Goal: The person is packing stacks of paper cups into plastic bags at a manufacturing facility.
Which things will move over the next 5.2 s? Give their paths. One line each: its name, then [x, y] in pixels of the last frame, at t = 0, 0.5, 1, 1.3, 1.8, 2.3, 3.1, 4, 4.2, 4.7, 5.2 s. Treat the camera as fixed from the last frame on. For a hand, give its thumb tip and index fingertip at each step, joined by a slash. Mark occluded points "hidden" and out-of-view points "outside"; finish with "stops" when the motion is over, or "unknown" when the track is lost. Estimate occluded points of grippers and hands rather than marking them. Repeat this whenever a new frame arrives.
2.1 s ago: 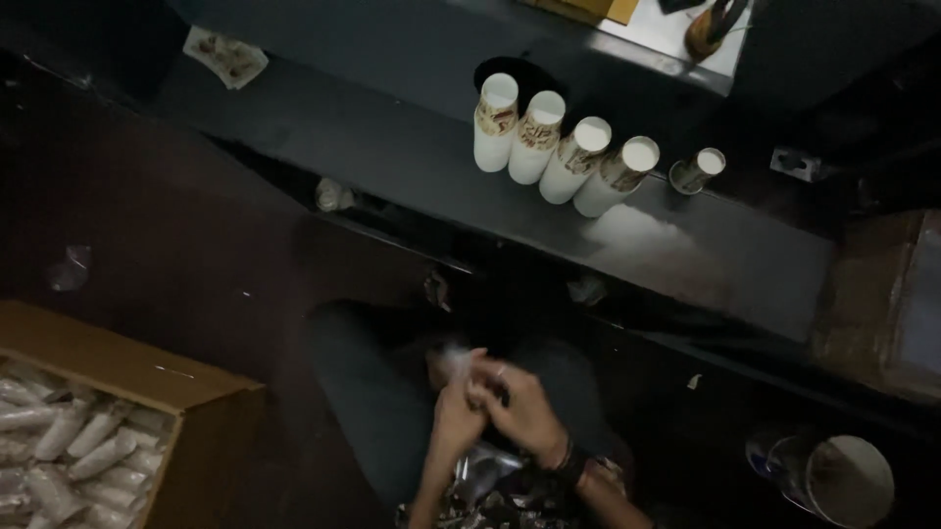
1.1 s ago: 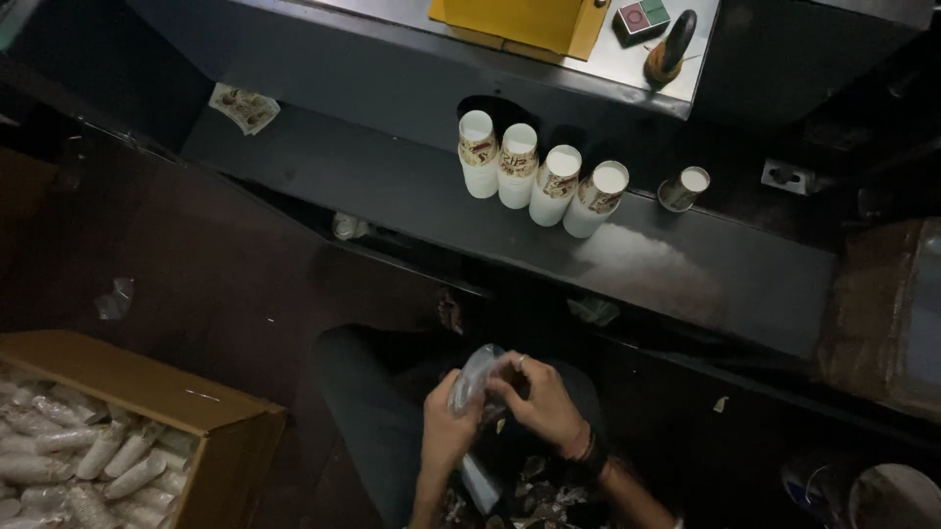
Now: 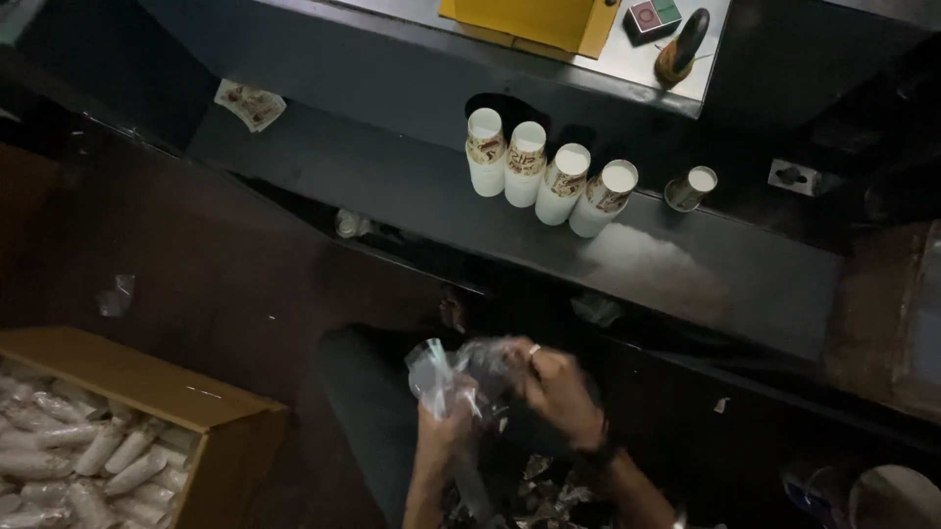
bundle of clear plastic bags: [435, 385] [455, 378] [426, 397] [427, 384] [511, 415] [534, 193] [437, 409] outside [318, 456] [429, 400] [427, 402]
single clear plastic bag: [485, 367] [539, 423] [461, 392] [477, 407] [505, 472] [616, 187] [474, 485] hidden hidden hidden hidden
stack of printed paper cups: [601, 201] [601, 201] [601, 201] [601, 201] [601, 201] [613, 201] [478, 508] hidden hidden hidden hidden
left hand: [468, 388]/[469, 383] [494, 389]/[497, 387] [466, 395]/[468, 388] [470, 399]/[473, 399] [533, 437]/[533, 430] [589, 200]/[589, 191] [477, 425]/[476, 417] [364, 423]/[379, 412] [355, 420]/[369, 409] [470, 400]/[464, 392] [469, 403]/[459, 399]
right hand: [516, 367]/[503, 360] [571, 347]/[558, 335] [498, 366]/[489, 360] [510, 372]/[504, 401] [535, 445]/[536, 442] [656, 154]/[651, 148] [482, 460]/[486, 485] [489, 371]/[483, 358] [467, 390]/[462, 381] [476, 386]/[459, 410] [468, 387]/[461, 420]

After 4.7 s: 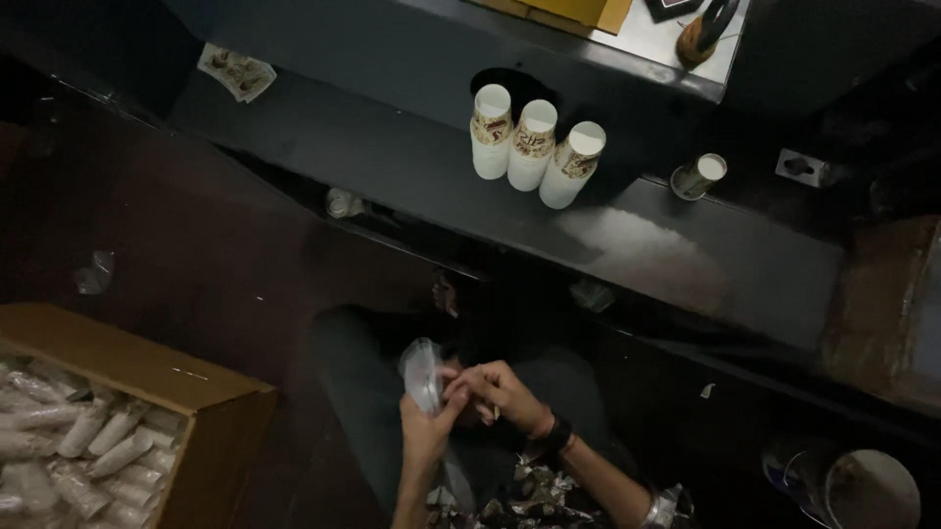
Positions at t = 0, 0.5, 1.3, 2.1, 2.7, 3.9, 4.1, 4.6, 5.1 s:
bundle of clear plastic bags: [423, 385] [422, 387] [423, 379] [419, 375] [432, 370] [445, 374] [446, 372] [430, 374] [420, 385]
right hand: [471, 372]/[453, 396] [463, 372]/[455, 405] [465, 369]/[468, 398] [458, 374]/[456, 400] [461, 371]/[456, 391] [471, 357]/[471, 383] [472, 355]/[468, 383] [463, 375]/[445, 397] [466, 394]/[439, 404]

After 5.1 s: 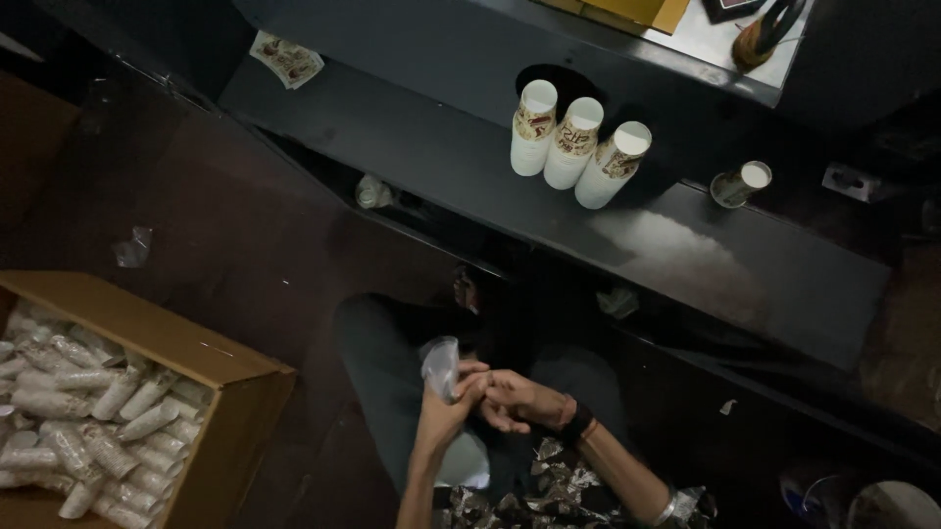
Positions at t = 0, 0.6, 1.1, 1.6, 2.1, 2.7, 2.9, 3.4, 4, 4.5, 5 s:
right hand: [488, 386]/[460, 395] [478, 403]/[455, 403] [473, 408]/[457, 402] [475, 432]/[455, 425] [467, 408]/[460, 387] [475, 381]/[467, 382] stops

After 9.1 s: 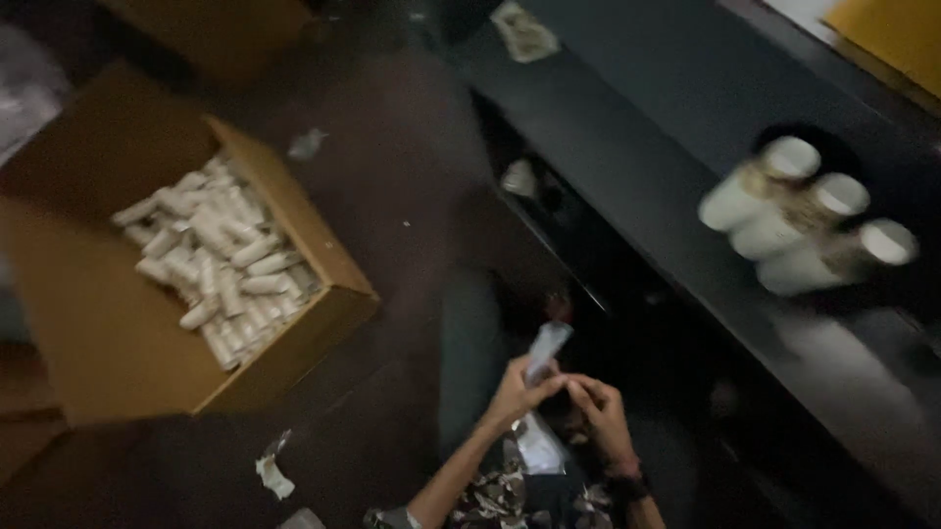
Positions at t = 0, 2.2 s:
bundle of clear plastic bags: [543, 357] [516, 342]
left hand: [559, 376]/[550, 376] [527, 367]/[536, 366]
right hand: [568, 384]/[556, 381] [532, 401]/[535, 381]

